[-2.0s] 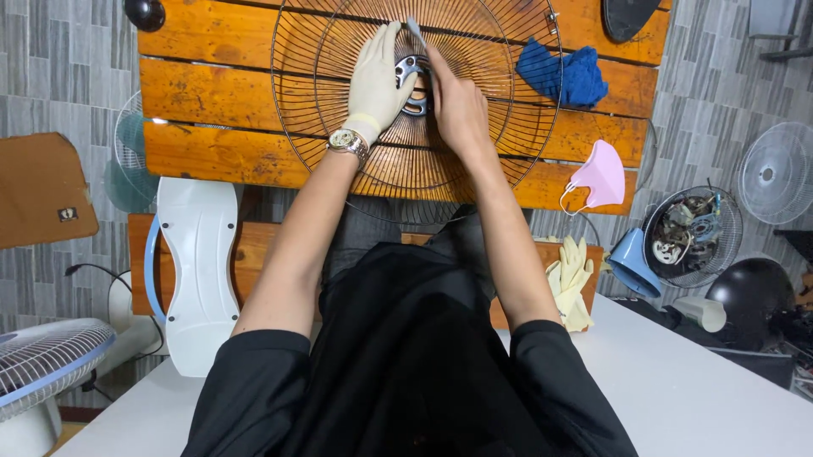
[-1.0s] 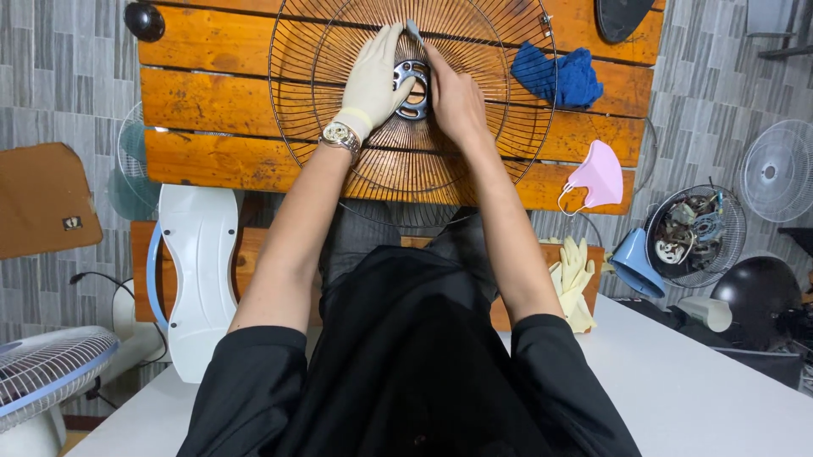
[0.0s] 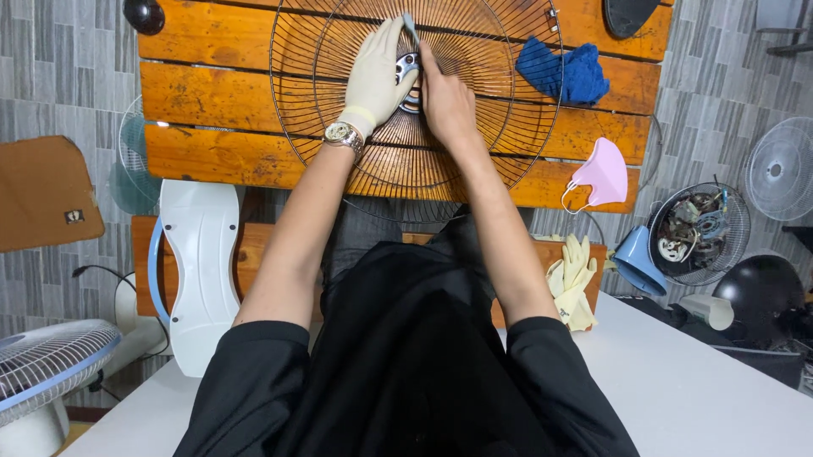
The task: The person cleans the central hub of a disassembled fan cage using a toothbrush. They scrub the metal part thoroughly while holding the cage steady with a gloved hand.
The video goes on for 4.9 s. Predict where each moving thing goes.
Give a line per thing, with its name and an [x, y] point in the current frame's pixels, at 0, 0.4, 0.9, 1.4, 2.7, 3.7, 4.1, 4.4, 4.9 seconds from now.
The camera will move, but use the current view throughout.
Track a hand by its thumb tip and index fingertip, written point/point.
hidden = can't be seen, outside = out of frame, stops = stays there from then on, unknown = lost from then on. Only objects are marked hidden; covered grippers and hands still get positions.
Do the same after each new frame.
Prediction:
grey-blue toothbrush: [417, 43] [423, 64] [420, 48] [418, 42] [424, 34] [419, 49] [421, 51] [407, 38] [412, 62]
left hand: [416, 68]/[401, 18] [416, 67]/[404, 17] [415, 68]/[405, 18] [415, 66]/[405, 20] [413, 67]/[404, 27] [412, 67]/[402, 27] [405, 63]/[385, 26] [401, 59]/[381, 25] [407, 60]/[390, 18]
right hand: [425, 72]/[425, 41] [439, 104]/[429, 63] [436, 89]/[426, 42] [429, 85]/[424, 42] [429, 65]/[429, 31] [430, 80]/[425, 44] [434, 79]/[425, 45] [421, 66]/[411, 27] [433, 98]/[417, 58]

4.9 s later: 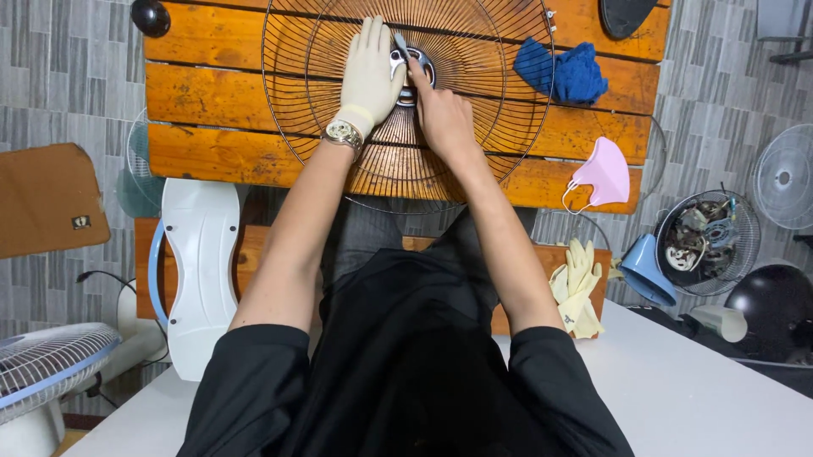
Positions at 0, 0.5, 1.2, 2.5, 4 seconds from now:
grey-blue toothbrush: [409, 61] [401, 34] [408, 32] [411, 31] [416, 45]
left hand: [406, 61]/[389, 20] [401, 62]/[389, 19] [401, 64]/[393, 24] [403, 67]/[398, 30] [403, 63]/[405, 38]
right hand: [431, 97]/[414, 57] [418, 68]/[406, 28] [426, 72]/[413, 28] [433, 73]/[417, 27] [446, 85]/[423, 42]

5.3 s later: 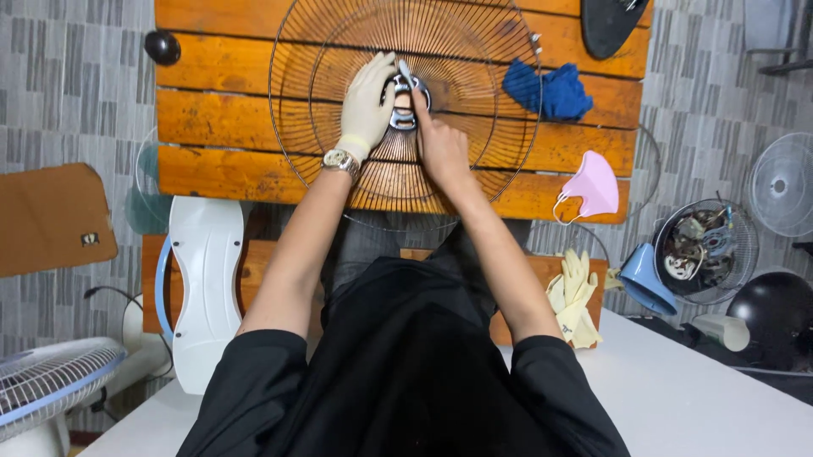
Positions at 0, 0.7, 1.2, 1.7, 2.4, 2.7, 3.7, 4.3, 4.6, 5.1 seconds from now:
round wire fan cage: [404, 102] [405, 100] [408, 102] [404, 104] [407, 104] [408, 109] [404, 107] [404, 107] [404, 108] [383, 119]
grey-blue toothbrush: [412, 86] [416, 88] [418, 88] [415, 87] [417, 91] [436, 108] [414, 100] [419, 98] [426, 100] [469, 124]
left hand: [391, 85]/[400, 69] [394, 88]/[399, 76] [392, 88]/[398, 75] [392, 89]/[398, 66] [402, 95]/[408, 59] [406, 100]/[406, 56] [403, 99]/[401, 53] [402, 98]/[401, 52] [401, 99]/[401, 54] [384, 110]/[398, 68]
right hand: [432, 132]/[416, 89] [420, 127]/[416, 92] [419, 129]/[418, 91] [414, 127]/[418, 91] [433, 125]/[423, 91] [424, 141]/[426, 112] [401, 132]/[409, 93] [411, 131]/[416, 93] [420, 138]/[422, 99] [462, 152]/[457, 136]

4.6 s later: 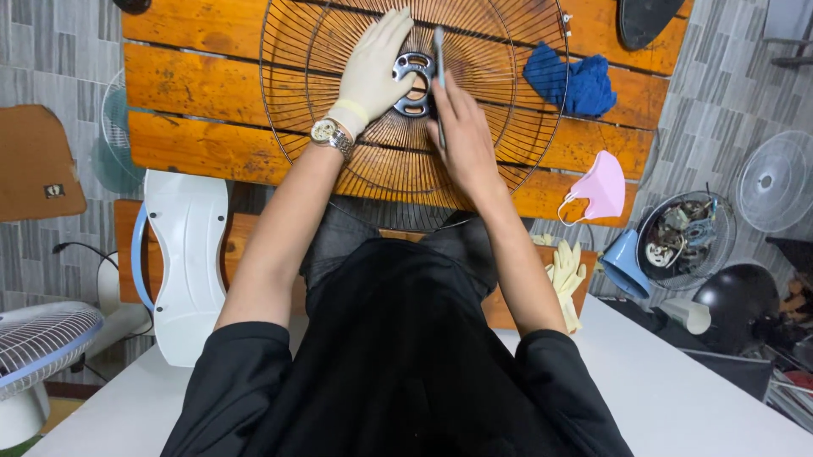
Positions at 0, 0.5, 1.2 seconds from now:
round wire fan cage: [413, 84] [388, 94] [364, 98]
grey-blue toothbrush: [441, 81] [488, 118] [445, 97]
left hand: [410, 74]/[414, 20] [389, 83]/[409, 35] [402, 64]/[397, 30]
right hand: [430, 124]/[436, 81] [477, 150]/[473, 130] [458, 138]/[453, 102]

